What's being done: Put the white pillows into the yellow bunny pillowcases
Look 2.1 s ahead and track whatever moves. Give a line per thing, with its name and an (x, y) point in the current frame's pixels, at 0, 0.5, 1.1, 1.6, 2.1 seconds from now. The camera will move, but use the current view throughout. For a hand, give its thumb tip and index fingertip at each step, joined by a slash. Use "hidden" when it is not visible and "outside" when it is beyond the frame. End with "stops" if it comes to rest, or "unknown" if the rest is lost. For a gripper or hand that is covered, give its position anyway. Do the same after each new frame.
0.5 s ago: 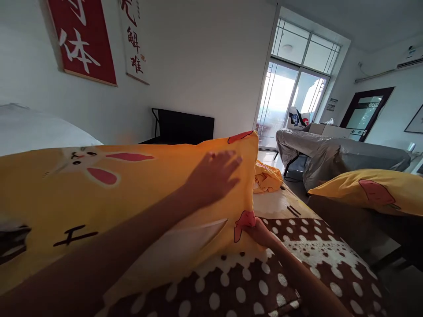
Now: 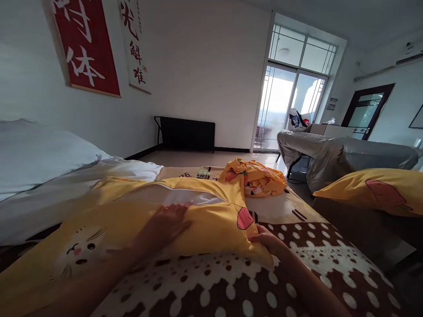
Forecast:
yellow bunny pillowcase: (159, 229) (168, 220) (179, 236) (178, 236) (193, 228)
white pillow: (175, 197) (195, 185) (196, 202) (191, 206) (197, 204)
right hand: (249, 240)/(244, 232) (259, 220)/(255, 214) (230, 232)/(227, 203) (228, 233)/(234, 226) (240, 218)/(247, 216)

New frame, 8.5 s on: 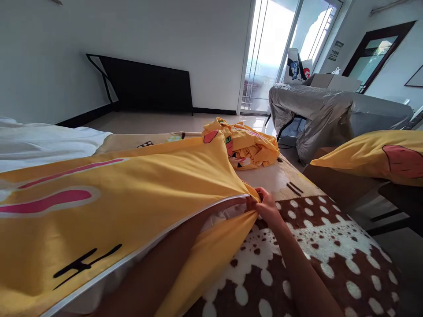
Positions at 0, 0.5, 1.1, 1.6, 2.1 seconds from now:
right hand: (250, 202)/(251, 195) (259, 205)/(255, 201) (257, 202)/(253, 197) (256, 200)/(252, 195) (260, 206)/(254, 198)

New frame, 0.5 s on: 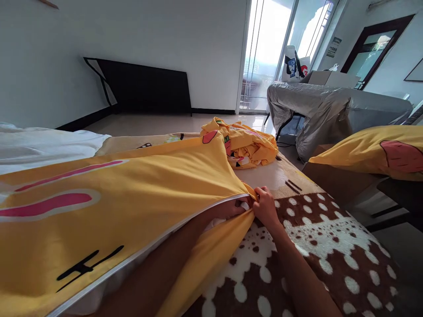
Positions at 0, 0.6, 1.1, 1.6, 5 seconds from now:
left hand: (255, 205)/(256, 198) (246, 211)/(254, 213) (243, 208)/(253, 209) (242, 203)/(246, 208) unknown

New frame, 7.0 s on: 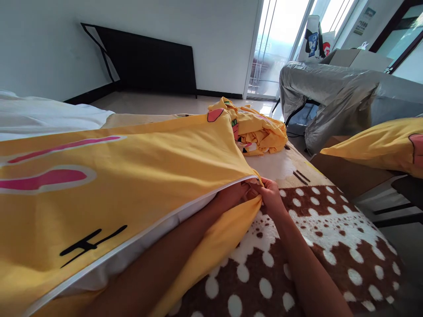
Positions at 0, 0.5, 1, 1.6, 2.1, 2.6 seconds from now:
right hand: (250, 182)/(247, 183) (263, 176)/(257, 180) (248, 191)/(244, 187) (251, 193)/(248, 188) (259, 186)/(260, 189) (260, 189)/(257, 192)

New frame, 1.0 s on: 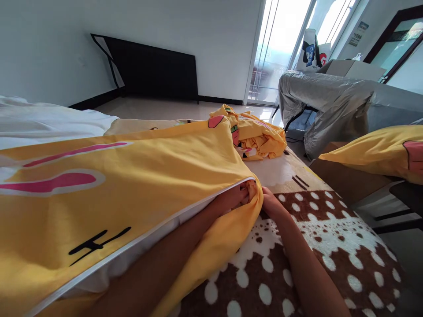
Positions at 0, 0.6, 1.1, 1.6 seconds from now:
right hand: (247, 195)/(244, 191) (251, 197)/(247, 192) (258, 191)/(260, 193) (260, 193)/(257, 196)

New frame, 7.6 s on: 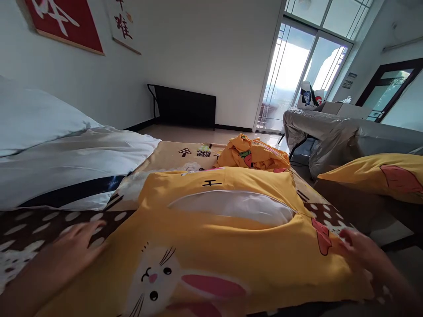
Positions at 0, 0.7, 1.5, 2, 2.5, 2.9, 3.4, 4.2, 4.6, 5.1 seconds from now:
yellow bunny pillowcase: (218, 247) (221, 243) (226, 229) (225, 229) (228, 225) (226, 231) (223, 229) (218, 205) (219, 204) (226, 204)
right hand: (333, 240)/(337, 241) (255, 227)/(266, 238) (285, 195)/(291, 203) (275, 195)/(273, 192) (271, 190)/(266, 189) (279, 206)/(278, 208) (299, 187)/(294, 187) (273, 185)/(272, 189) (217, 180)/(217, 170) (221, 180)/(217, 178)

